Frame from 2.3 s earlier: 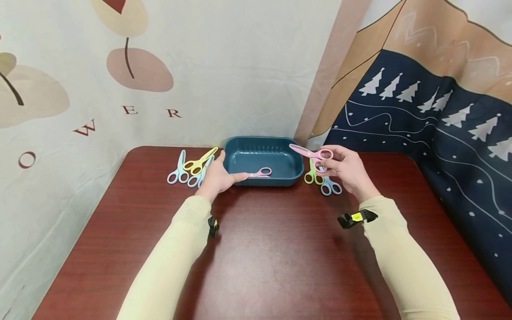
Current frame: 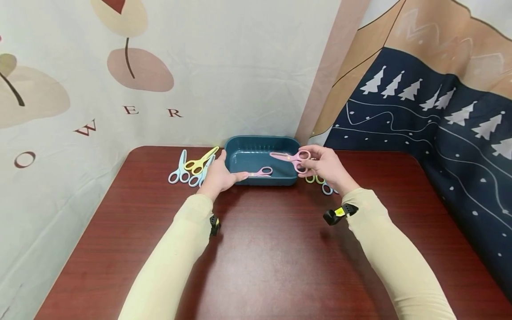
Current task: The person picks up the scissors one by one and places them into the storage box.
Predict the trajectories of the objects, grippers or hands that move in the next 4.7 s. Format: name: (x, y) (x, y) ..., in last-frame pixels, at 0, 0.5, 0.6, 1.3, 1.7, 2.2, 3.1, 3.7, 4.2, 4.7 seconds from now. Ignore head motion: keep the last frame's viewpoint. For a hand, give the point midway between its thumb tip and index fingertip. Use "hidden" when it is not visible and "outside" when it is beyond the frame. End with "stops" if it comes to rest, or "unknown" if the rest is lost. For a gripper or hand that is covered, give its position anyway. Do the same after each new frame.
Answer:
pink scissors: (291, 159) (287, 157) (286, 157) (282, 159) (279, 161) (276, 163) (270, 166) (264, 169) stops
right hand: (293, 156) (287, 155) (287, 155) (282, 157) (279, 158) (276, 159) (275, 158) (273, 163) (276, 160) (285, 156)

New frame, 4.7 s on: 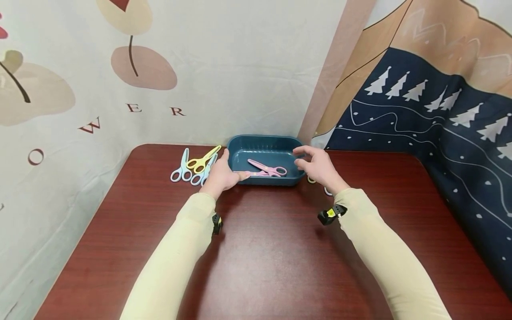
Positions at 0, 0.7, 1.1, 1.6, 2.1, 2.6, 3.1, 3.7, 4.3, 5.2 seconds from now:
light blue scissors: (328, 189) (328, 189) (328, 189) (328, 189) (328, 189) (328, 189) (331, 179) stops
right hand: (288, 156) (301, 161) (308, 164) (314, 170) (324, 175) (327, 178) (326, 182) stops

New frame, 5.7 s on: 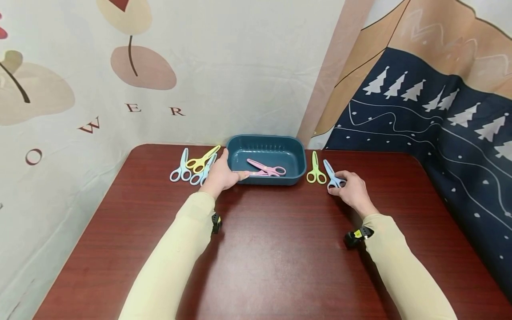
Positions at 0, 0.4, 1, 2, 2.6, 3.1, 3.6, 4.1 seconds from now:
light blue scissors: (332, 177) (334, 176) (335, 175) (338, 169) (337, 167) (334, 164) (333, 160) (330, 159)
right hand: (326, 183) (329, 181) (337, 178) (341, 170) (339, 167) (336, 165) (336, 162) (334, 160)

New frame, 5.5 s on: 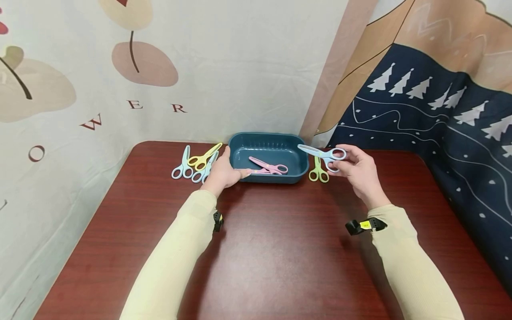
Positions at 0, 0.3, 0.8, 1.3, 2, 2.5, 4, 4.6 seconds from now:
light blue scissors: (322, 155) (319, 155) (314, 153) (307, 153) (301, 152) (296, 150) (280, 151) (276, 151)
right hand: (326, 155) (323, 154) (319, 152) (312, 151) (305, 149) (300, 147) (283, 144) (278, 144)

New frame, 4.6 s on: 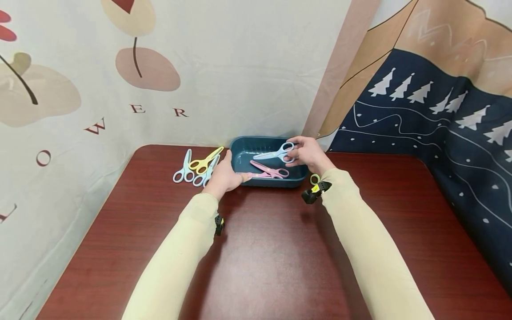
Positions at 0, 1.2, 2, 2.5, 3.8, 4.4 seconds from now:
light blue scissors: (277, 155) (273, 163) (255, 161) stops
right hand: (279, 148) (278, 156) (278, 156) (280, 152) (304, 149) (310, 156)

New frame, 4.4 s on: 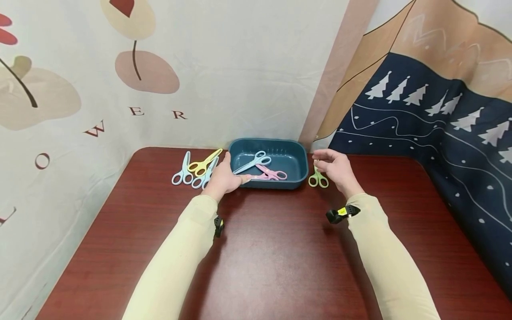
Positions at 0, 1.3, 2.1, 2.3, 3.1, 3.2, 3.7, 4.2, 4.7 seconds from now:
right hand: (308, 158) (314, 169) (311, 174) (310, 175) (309, 176) (309, 176) (311, 181) (312, 182) (314, 179)

